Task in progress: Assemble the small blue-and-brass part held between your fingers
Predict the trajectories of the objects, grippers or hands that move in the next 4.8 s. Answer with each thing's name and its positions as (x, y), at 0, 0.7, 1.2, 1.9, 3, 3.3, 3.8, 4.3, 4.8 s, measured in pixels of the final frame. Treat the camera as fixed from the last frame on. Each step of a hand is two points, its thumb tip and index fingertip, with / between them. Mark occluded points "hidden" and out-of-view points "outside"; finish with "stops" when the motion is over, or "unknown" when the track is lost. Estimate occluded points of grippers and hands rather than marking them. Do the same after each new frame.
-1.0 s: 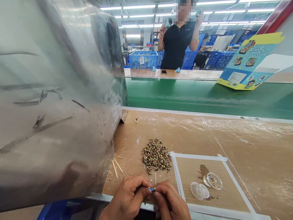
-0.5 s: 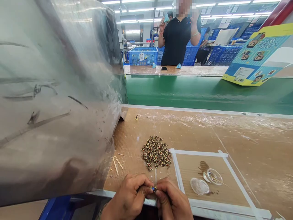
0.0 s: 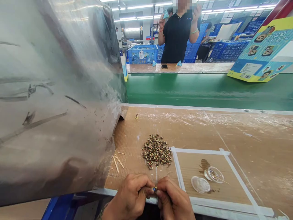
left hand: (149, 188)/(151, 196) (148, 188)/(150, 196) (148, 189)/(149, 196) (148, 189)/(149, 196) (148, 189)/(149, 198) (149, 191)/(150, 197) (148, 192)/(149, 198) (150, 189)/(150, 196) (151, 187)/(153, 189)
right hand: (160, 188)/(156, 199) (160, 189)/(159, 202) (160, 190)/(160, 203) (160, 189)/(160, 202) (161, 189)/(162, 203) (161, 190)/(161, 203) (160, 191)/(161, 203) (159, 191)/(158, 201) (158, 189)/(154, 194)

